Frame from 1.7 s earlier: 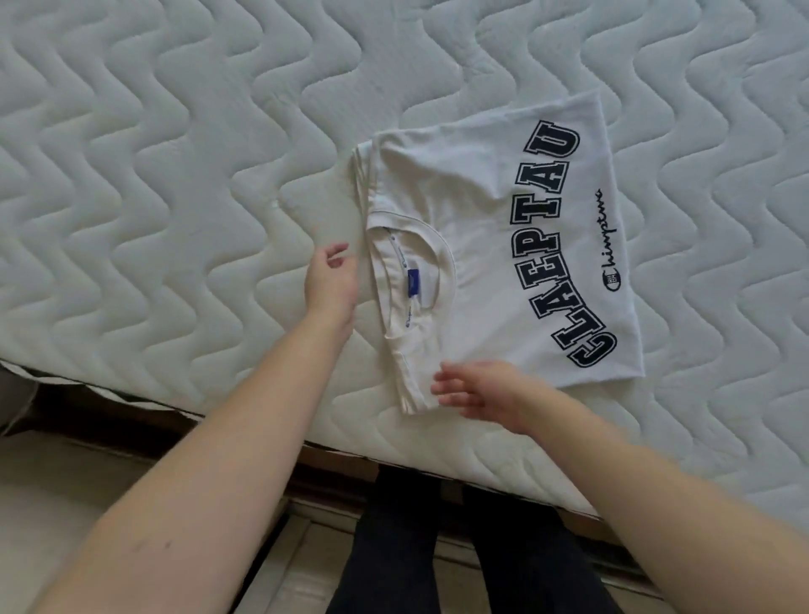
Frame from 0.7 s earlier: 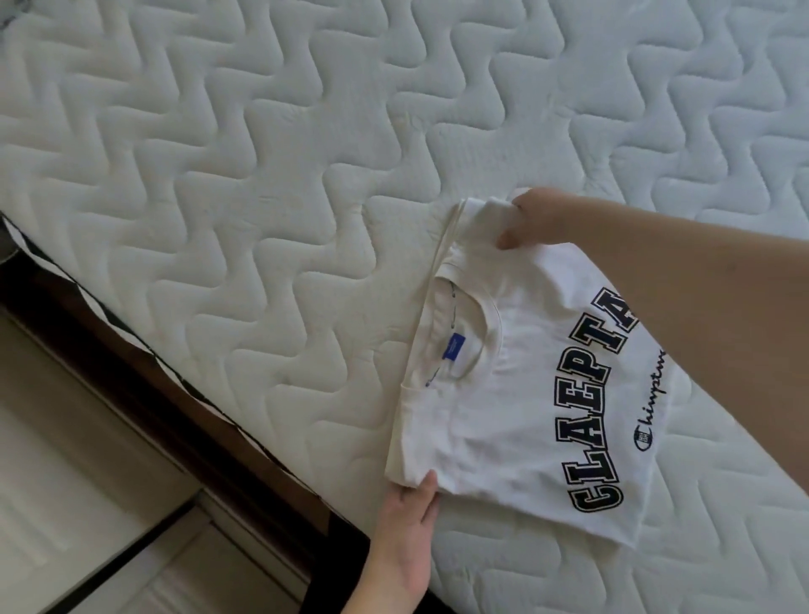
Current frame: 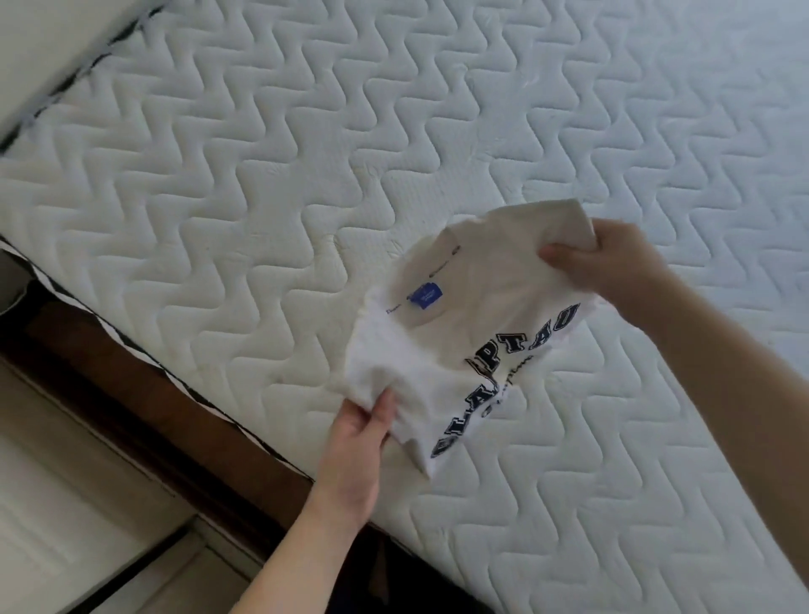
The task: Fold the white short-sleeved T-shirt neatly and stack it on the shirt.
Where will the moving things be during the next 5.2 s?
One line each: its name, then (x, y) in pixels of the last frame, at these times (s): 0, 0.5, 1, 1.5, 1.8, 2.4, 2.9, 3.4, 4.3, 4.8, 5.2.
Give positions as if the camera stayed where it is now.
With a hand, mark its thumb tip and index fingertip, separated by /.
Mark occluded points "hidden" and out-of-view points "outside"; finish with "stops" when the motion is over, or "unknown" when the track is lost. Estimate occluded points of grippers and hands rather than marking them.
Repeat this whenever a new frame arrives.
white T-shirt with black lettering: (463, 332) (760, 580) hidden hidden hidden hidden hidden hidden hidden hidden hidden
left hand: (395, 395)/(397, 374) (403, 272)/(421, 237) unknown
right hand: (539, 250)/(549, 251) outside unknown

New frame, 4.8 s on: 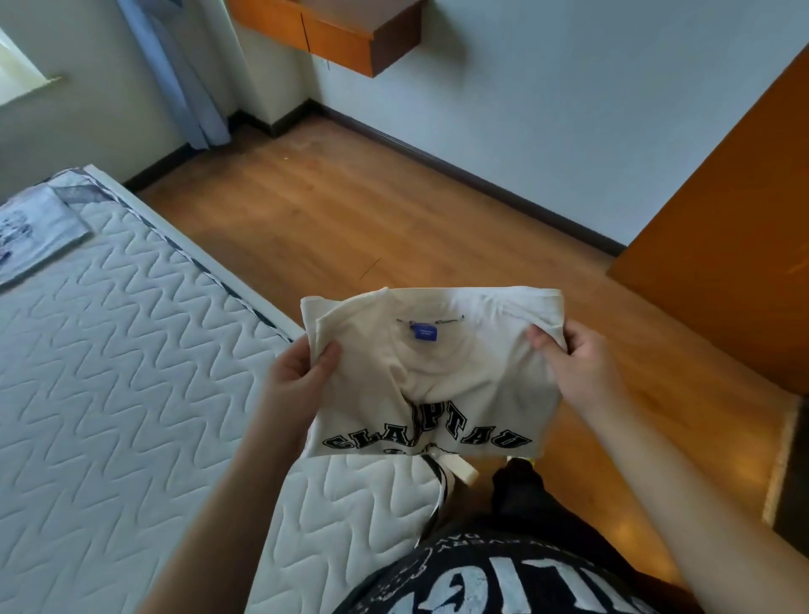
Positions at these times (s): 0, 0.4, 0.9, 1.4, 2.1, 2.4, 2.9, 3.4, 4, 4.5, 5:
white T-shirt with black lettering: (430, 380) (516, 271) (541, 216) (435, 171) (353, 94) (307, 70) (207, 54) (155, 50) (78, 65) (32, 96) (12, 117)
left hand: (336, 347)/(348, 341) (443, 252)/(450, 241) (485, 186)/(484, 190) (377, 146)/(379, 157) (296, 76)/(295, 73) (253, 52)/(249, 50) (146, 38)/(143, 32) (94, 33)/(85, 26) (34, 64)/(23, 53) (1, 98)/outside outside
right hand: (524, 326)/(523, 332) (594, 235)/(593, 243) (608, 173)/(604, 180) (480, 115)/(478, 129) (373, 38)/(375, 45) (327, 18)/(330, 25) (222, 6)/outside (158, 0)/outside outside/(46, 7) outside outside

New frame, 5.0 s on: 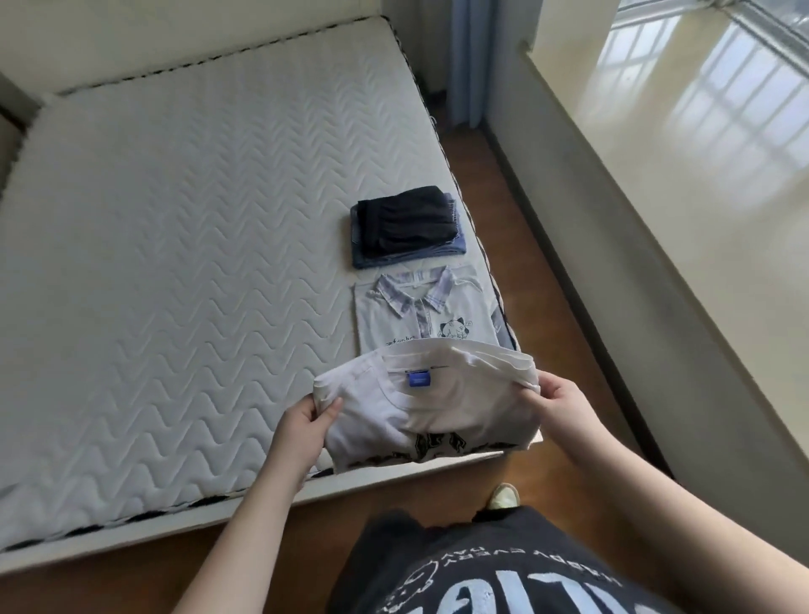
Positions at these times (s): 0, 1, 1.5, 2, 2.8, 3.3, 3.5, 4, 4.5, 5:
white T-shirt with black lettering: (427, 411) (422, 335) (422, 325) stops
left hand: (342, 398)/(347, 393) (351, 324)/(353, 322) (355, 297)/(357, 290) (357, 289)/(352, 288) (372, 379)/(367, 382) (366, 392)/(365, 395) (363, 377)/(349, 373) (419, 375)/(408, 355) (396, 335)/(384, 321) (384, 303)/(370, 289)
right hand: (516, 389)/(504, 387) (490, 305)/(479, 296) (473, 266)/(466, 264) (466, 261)/(472, 266) (483, 346)/(501, 354) (501, 365)/(510, 371) (498, 354)/(514, 356) (438, 366)/(445, 342) (454, 314)/(463, 295) (451, 295)/(463, 273)

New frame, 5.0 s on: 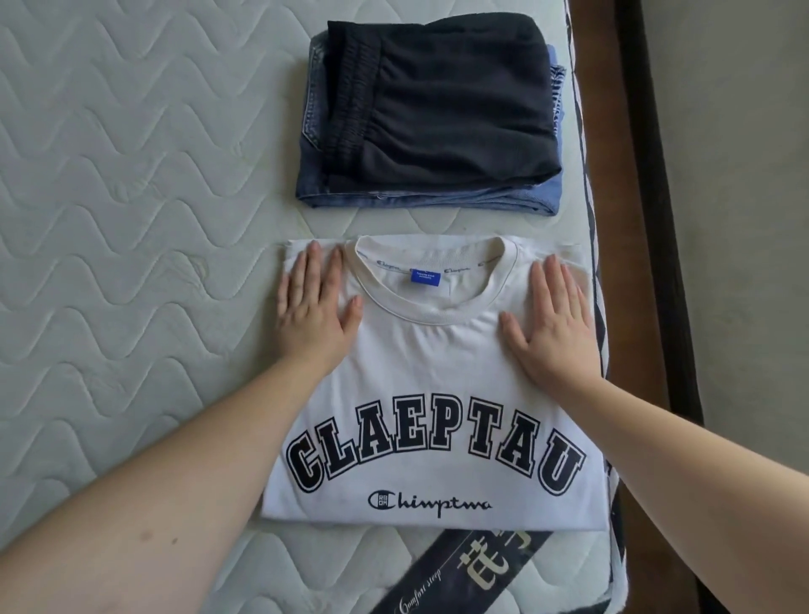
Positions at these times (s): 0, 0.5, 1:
left hand: (355, 298)/(331, 255) (353, 296)/(334, 250) (397, 491)/(375, 439)
right hand: (503, 312)/(540, 263) (505, 310)/(539, 262) (472, 491)/(492, 439)

